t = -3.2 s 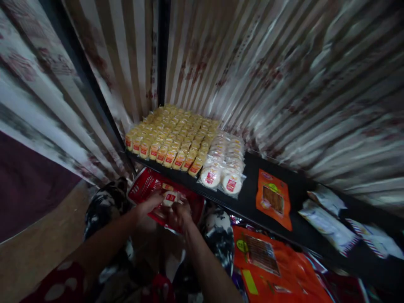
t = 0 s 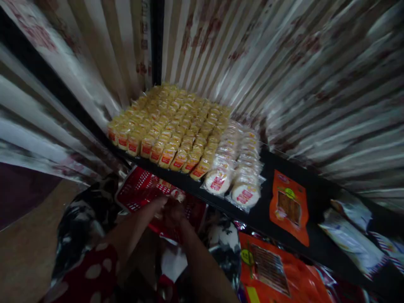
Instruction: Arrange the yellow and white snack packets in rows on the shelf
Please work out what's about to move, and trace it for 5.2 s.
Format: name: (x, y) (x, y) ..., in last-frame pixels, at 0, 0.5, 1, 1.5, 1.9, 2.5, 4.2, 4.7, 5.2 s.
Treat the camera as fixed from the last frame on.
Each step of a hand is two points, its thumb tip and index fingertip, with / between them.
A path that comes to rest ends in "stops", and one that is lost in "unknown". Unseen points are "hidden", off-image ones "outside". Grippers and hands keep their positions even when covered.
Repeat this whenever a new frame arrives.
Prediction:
round white snack packet with red label: hidden hidden (171, 204) (187, 228) (222, 212) (244, 204) (243, 196) stops

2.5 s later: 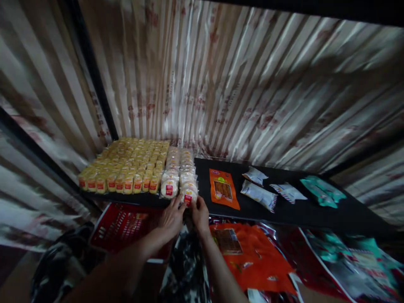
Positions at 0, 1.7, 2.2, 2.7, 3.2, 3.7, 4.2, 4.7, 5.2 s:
round white snack packet with red label: hidden hidden hidden (137, 230) (134, 235) (140, 248) (154, 231) (162, 216) (170, 193)

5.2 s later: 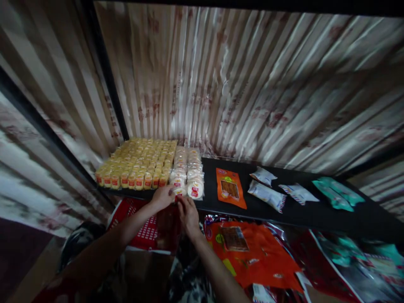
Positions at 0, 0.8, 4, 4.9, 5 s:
round white snack packet with red label: hidden hidden (157, 231) (188, 206) (192, 205)
left hand: (173, 194)/(176, 188) (174, 200)/(179, 190) (154, 230)/(159, 226) (181, 218)/(189, 206) (185, 217)/(192, 206)
right hand: (180, 203)/(176, 198) (176, 192)/(176, 189) (166, 227)/(166, 210) (192, 209)/(193, 207) (196, 208)/(197, 206)

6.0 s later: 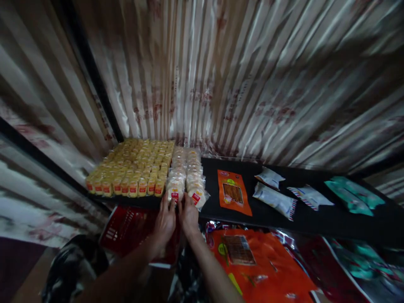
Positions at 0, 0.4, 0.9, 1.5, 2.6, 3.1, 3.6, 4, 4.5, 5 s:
round white snack packet with red label: hidden hidden hidden hidden hidden hidden (149, 234) (175, 213) (196, 202) (194, 198)
left hand: (172, 209)/(175, 198) (173, 210)/(176, 196) (176, 212)/(177, 198) (162, 234)/(167, 229) unknown
right hand: (181, 200)/(183, 193) (197, 208)/(202, 200) (199, 199)/(198, 193) (170, 227)/(166, 222) unknown

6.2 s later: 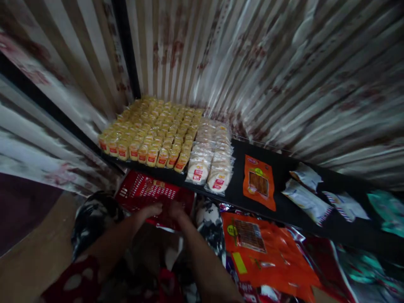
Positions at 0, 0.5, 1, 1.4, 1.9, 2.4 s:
round white snack packet with red label: hidden hidden (168, 199) (171, 201) (184, 220) (198, 182)

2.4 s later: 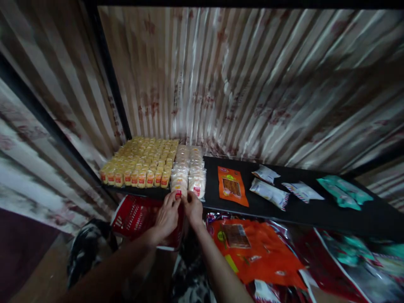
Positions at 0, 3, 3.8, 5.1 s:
round white snack packet with red label: hidden hidden (170, 215) (183, 192)
left hand: (173, 210)/(182, 199) (157, 207)/(158, 214) (164, 216)/(163, 215) (177, 194)/(178, 187)
right hand: (184, 194)/(185, 192) (165, 217)/(163, 218) (176, 212)/(177, 207) (188, 194)/(189, 191)

